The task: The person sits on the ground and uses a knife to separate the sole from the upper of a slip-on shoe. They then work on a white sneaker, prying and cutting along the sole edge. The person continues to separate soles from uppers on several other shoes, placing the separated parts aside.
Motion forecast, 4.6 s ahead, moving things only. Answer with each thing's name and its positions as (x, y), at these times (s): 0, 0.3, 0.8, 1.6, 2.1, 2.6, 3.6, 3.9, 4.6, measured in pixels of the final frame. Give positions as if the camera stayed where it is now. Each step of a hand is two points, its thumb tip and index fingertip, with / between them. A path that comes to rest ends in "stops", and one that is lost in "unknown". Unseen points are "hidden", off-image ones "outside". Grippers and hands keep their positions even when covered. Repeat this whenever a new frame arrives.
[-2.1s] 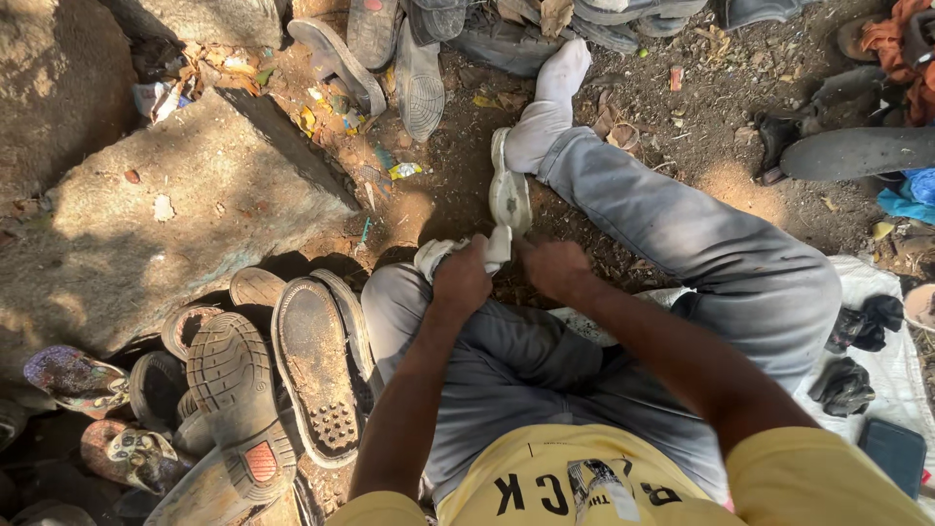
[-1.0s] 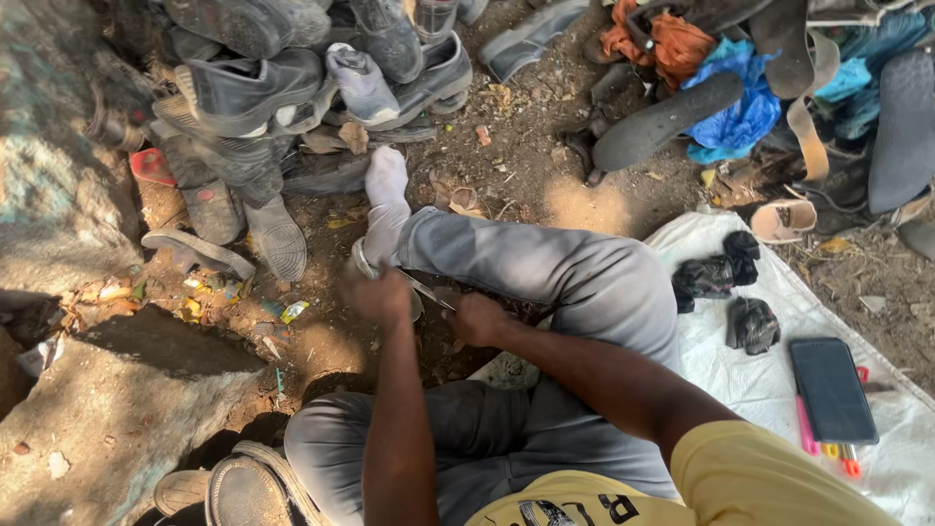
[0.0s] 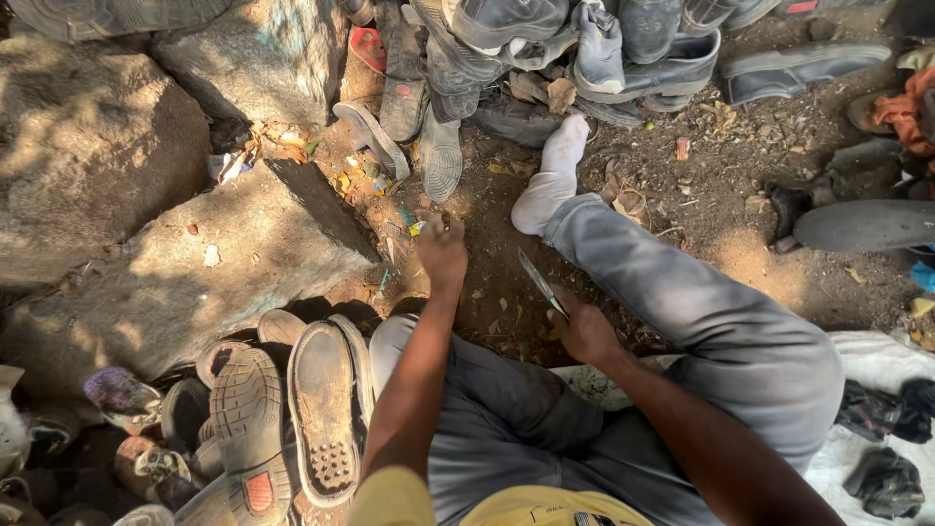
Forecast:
knife: (542, 285) (547, 278) (553, 268) (539, 289) (515, 267) (509, 267) (502, 286) (494, 286) (483, 285)
white sneaker sole: (388, 359) (329, 417) outside stops
grey sneaker sole: (441, 153) (441, 153) (462, 260) (484, 255) (472, 257) (474, 254) (479, 253) (480, 254) (486, 249)
grey sneaker upper: hidden hidden (459, 250) (491, 246) (479, 247) (481, 244) (486, 245) stops
left hand: (458, 223)/(442, 221) (449, 184)/(423, 183) (517, 290)/(500, 269) (492, 276)/(477, 272) (488, 270)/(480, 261) (492, 276)/(484, 267) (489, 267)/(480, 258) (491, 267)/(479, 261) (483, 257)/(476, 255)
right hand: (551, 312)/(557, 284) (557, 307)/(563, 282) (558, 296)/(561, 270) (547, 320)/(552, 291) (526, 294)/(528, 271) (528, 308)/(528, 278) (509, 298)/(504, 303) (496, 303)/(498, 301) (480, 295)/(479, 298)

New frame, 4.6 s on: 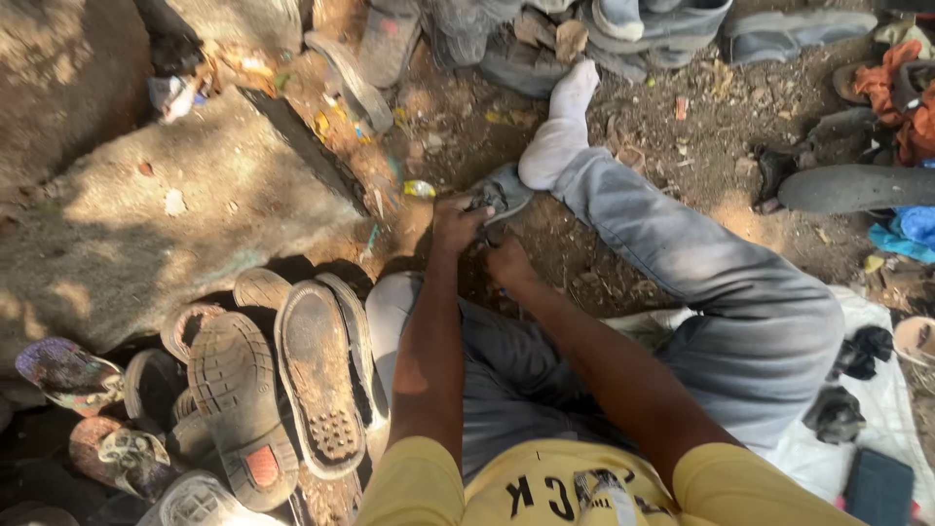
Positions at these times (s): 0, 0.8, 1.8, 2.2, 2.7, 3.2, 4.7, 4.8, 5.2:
knife: (486, 241) (478, 275) (555, 277) (588, 278) (566, 280) (547, 264) (696, 154) (693, 164) (684, 199)
grey sneaker sole: (491, 203) (494, 215) (536, 209) (546, 212) (543, 206) (545, 211) (547, 221) (548, 216) (545, 225)
grey sneaker upper: (495, 196) (498, 207) (529, 199) (540, 199) (537, 196) (535, 197) (536, 215) stops
light grey insole: hidden hidden hidden hidden hidden hidden (753, 72) (840, 55) (881, 110)
left hand: (488, 211)/(480, 209) (498, 220)/(492, 217) (544, 222)/(535, 234) (545, 219)/(546, 229) (535, 219)/(540, 220) (532, 211)/(542, 204) (543, 232)/(536, 233) (551, 263)/(547, 246) (552, 266)/(554, 262)
right hand: (483, 252)/(480, 255) (476, 288)/(478, 285) (539, 330)/(541, 309) (592, 313)/(600, 293) (563, 311)/(570, 290) (538, 280)/(546, 259) (716, 152)/(755, 145) outside (655, 240)/(674, 225)

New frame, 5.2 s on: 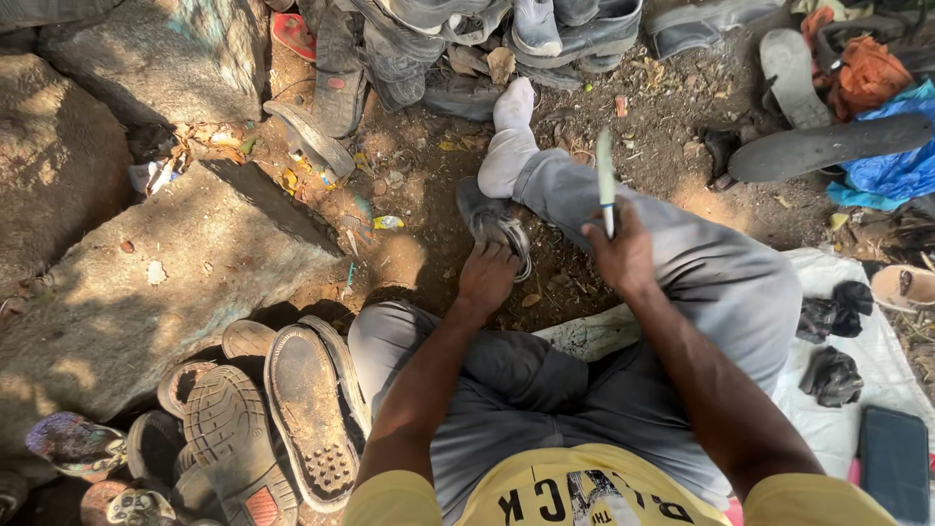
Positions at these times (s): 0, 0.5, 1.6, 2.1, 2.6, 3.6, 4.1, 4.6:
knife: (606, 183) (525, 235) (476, 232) (469, 248) (466, 271) (487, 241) (479, 254) (473, 304)
grey sneaker sole: (495, 231) (442, 216) (451, 211) (455, 210) (456, 208) (472, 227) stops
grey sneaker upper: (488, 221) (434, 213) (430, 201) (421, 202) (423, 192) (457, 227) stops
left hand: (508, 269)/(510, 265) (488, 213)/(483, 205) (454, 200)/(454, 202) (435, 206)/(429, 186) (431, 202)/(430, 193) (476, 238)/(469, 230) (465, 232)/(457, 222) (476, 238)/(442, 211)
right hand: (588, 226)/(603, 209) (543, 262)/(542, 264) (473, 241)/(478, 233) (471, 263)/(473, 248) (475, 304)/(481, 285) (488, 251)/(488, 235) (482, 274)/(487, 270) (493, 327)/(491, 320)

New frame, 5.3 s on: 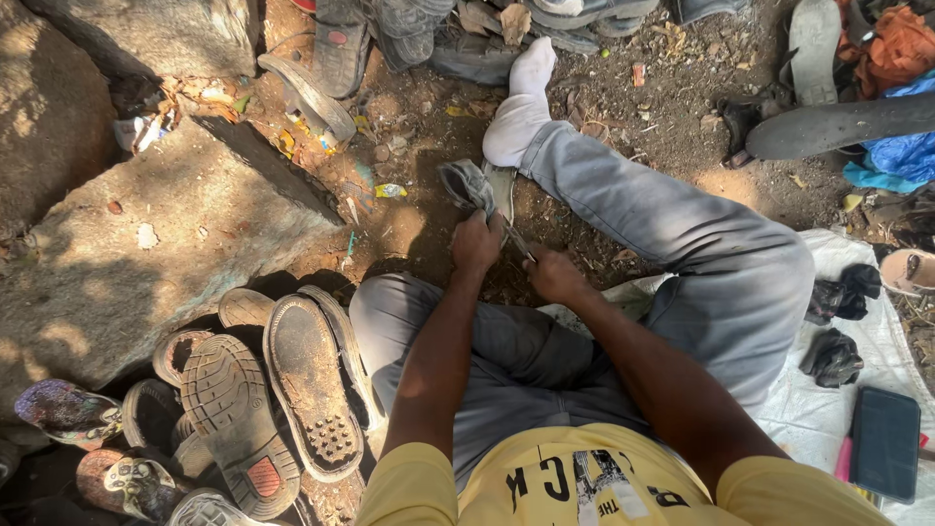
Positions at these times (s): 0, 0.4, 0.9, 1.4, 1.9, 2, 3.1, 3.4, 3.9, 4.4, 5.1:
knife: (519, 243) (517, 254) (513, 261) (503, 259) (509, 254) (506, 225) (480, 235) (479, 228) (492, 228) (575, 255) (553, 214)
grey sneaker upper: (469, 190) (478, 190) (472, 188) (475, 198) (451, 192) (449, 190) (427, 207) (436, 227) (425, 231) (437, 237) hidden
left hand: (499, 211)/(486, 219) (502, 210)/(492, 222) (499, 209)/(488, 228) (494, 205)/(492, 220) (452, 219)/(439, 217) (454, 219)/(434, 204) (449, 216)/(441, 216) (461, 236)/(447, 229) (450, 242)/(439, 234) (443, 231)/(434, 233) (500, 199)/(473, 193)
right hand: (522, 261)/(527, 251) (520, 274)/(525, 261) (511, 281)/(518, 273) (493, 262)/(494, 274) (511, 265)/(512, 244) (511, 246)/(514, 221) (499, 259)/(492, 240) (491, 243)/(481, 227) (512, 248)/(503, 222) (587, 276)/(574, 242) (567, 245)/(564, 217)

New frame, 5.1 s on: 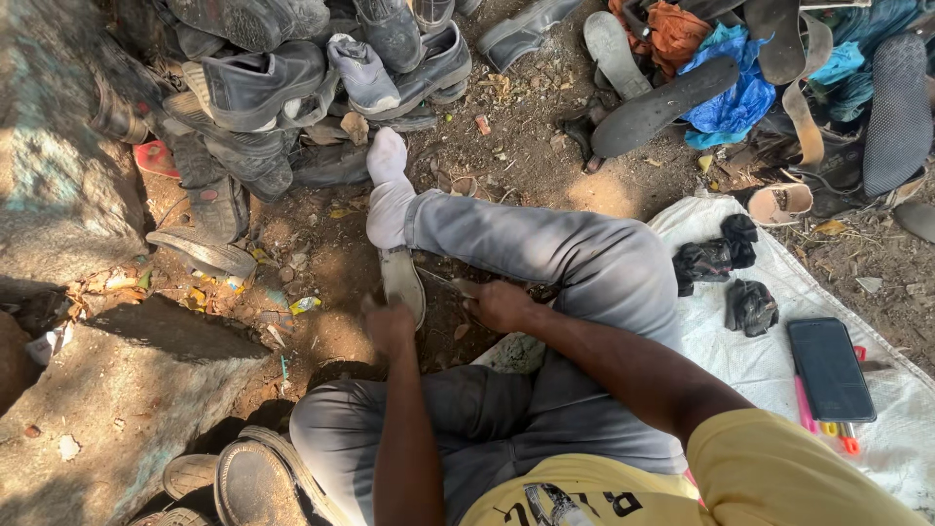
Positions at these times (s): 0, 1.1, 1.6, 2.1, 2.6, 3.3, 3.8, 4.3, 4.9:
knife: (446, 282) (438, 301) (443, 284) (436, 291) (404, 312) (391, 306) (390, 304) (394, 311) (390, 327)
grey sneaker sole: (402, 285) hidden hidden outside stops
dark shoe with red lining: (266, 88) (266, 88) (270, 81) (350, 282) (348, 275) stops
left hand: (396, 285)/(374, 289) (321, 271)/(301, 257) (278, 132)/(272, 132) (374, 328)/(369, 319) (378, 316)/(374, 315) (372, 319)/(371, 319) (374, 315)/(371, 322) (369, 310)/(364, 314) (370, 310)/(364, 313)
right hand: (467, 305)/(459, 280) (465, 322)/(453, 292) (462, 304)/(458, 278) (455, 315)/(451, 286) (437, 330)/(435, 310) (423, 321)/(425, 303) (429, 325)/(415, 299) (396, 316)/(404, 313) (395, 339)/(402, 340)

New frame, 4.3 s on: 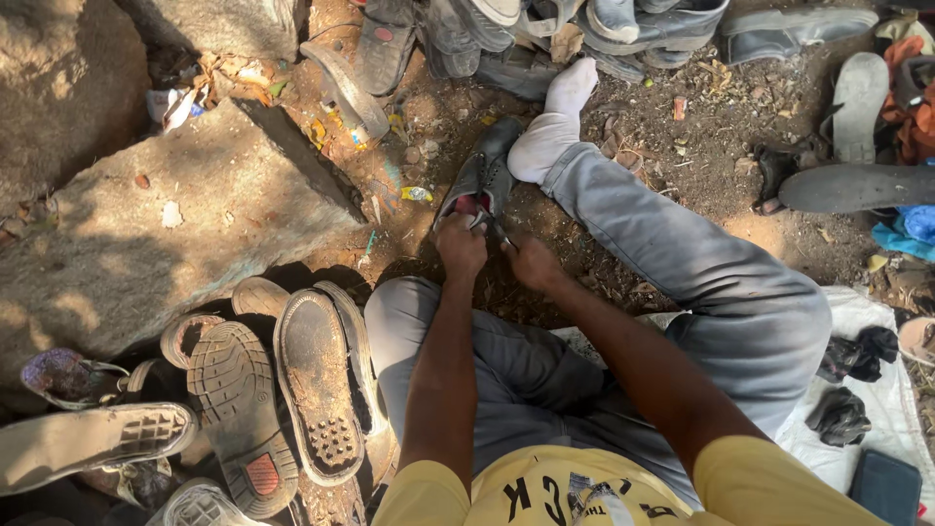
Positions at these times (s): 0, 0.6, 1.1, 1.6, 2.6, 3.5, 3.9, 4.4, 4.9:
knife: (501, 237) (491, 249) (509, 288) (524, 280) (524, 251) (522, 242) (534, 224) (516, 235) (502, 278)
dark shoe with red lining: (481, 178) (486, 179) (502, 195) (515, 197) (532, 207) (471, 210) (480, 220) (484, 207) (484, 211)
left hand: (481, 222)/(475, 224) (485, 224)/(477, 223) (510, 235)/(509, 233) (525, 235)/(528, 232) (520, 245)/(518, 243) (513, 205)/(508, 202) (520, 195)/(509, 203) (497, 189)/(495, 186) (474, 180)/(475, 178)
right hand: (503, 242)/(507, 243) (492, 263)/(493, 267) (511, 297)/(512, 293) (522, 295)/(516, 304) (519, 274)/(513, 283) (527, 264)/(532, 256) (537, 243)/(539, 235) (520, 258)/(528, 257) (510, 299)/(517, 292)

